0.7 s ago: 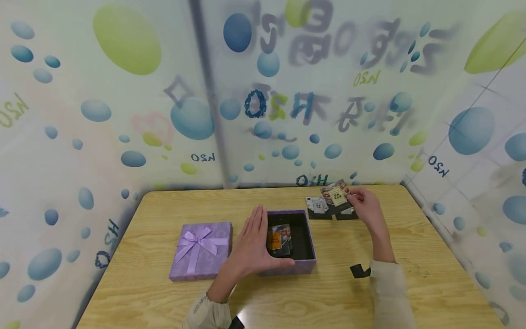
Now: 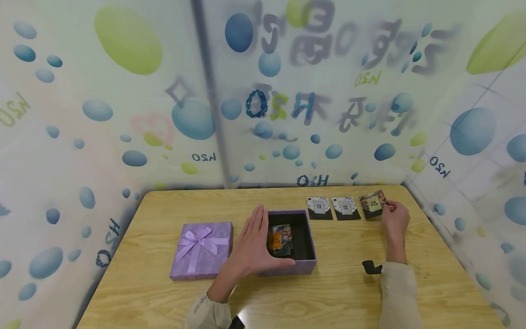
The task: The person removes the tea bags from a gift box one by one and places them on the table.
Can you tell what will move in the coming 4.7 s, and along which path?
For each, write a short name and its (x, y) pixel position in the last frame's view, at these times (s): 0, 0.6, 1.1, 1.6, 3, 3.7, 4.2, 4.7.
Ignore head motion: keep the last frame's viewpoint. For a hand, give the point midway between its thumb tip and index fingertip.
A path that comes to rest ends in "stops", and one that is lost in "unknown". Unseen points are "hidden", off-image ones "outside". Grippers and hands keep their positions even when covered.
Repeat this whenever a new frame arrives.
tea bag with orange label: (281, 239) (281, 239) (281, 239) (281, 239) (277, 239) (276, 238) (280, 228) (289, 227)
right hand: (383, 204) (383, 211) (374, 206) (335, 196) (272, 239) (273, 236) (283, 224) (288, 223)

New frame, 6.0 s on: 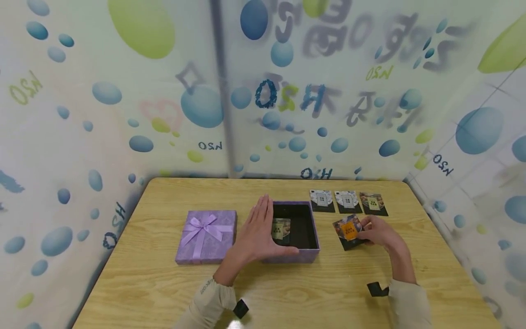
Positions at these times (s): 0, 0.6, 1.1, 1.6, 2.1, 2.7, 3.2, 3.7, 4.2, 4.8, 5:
tea bag with orange label: (350, 232) (357, 231) (366, 231) (356, 226) stops
tea bag with pale yellow label: (281, 230) (281, 230) (281, 230) (281, 230) (281, 230) (281, 230) (279, 223) (279, 225) (278, 222) (284, 216) (290, 212)
right hand: (355, 230) (363, 233) (367, 234) (357, 214) (296, 218) (276, 234) (278, 226) (278, 221) (274, 220) (286, 209) (293, 205)

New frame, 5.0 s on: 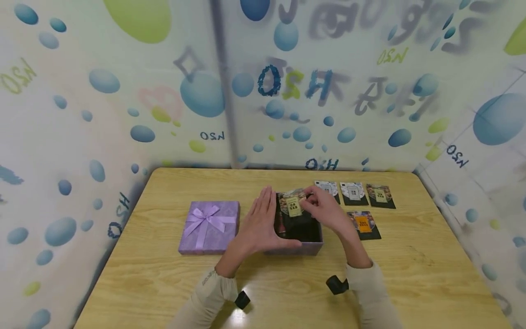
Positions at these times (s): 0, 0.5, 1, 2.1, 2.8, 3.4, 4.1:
tea bag with pale yellow label: (293, 207) (320, 199) (335, 211) (333, 223) (333, 226) stops
right hand: (297, 199) (324, 188) (339, 201) (337, 218) (338, 218) (326, 203) (298, 209)

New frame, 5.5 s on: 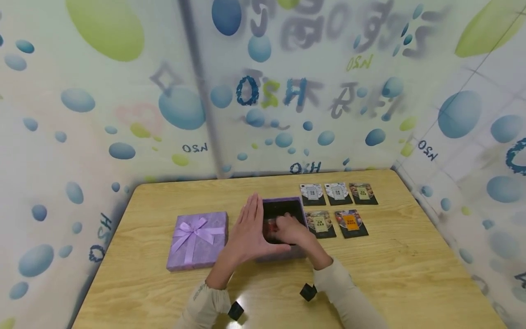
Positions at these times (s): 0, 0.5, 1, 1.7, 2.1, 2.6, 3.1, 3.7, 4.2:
tea bag with red label: (271, 228) (272, 226) (271, 226) (271, 218) (276, 216) (324, 214) (370, 211) (378, 219) (367, 220)
right hand: (268, 236) (268, 220) (268, 219) (266, 219) (280, 214) (329, 209) (374, 207) (386, 215) (369, 197)

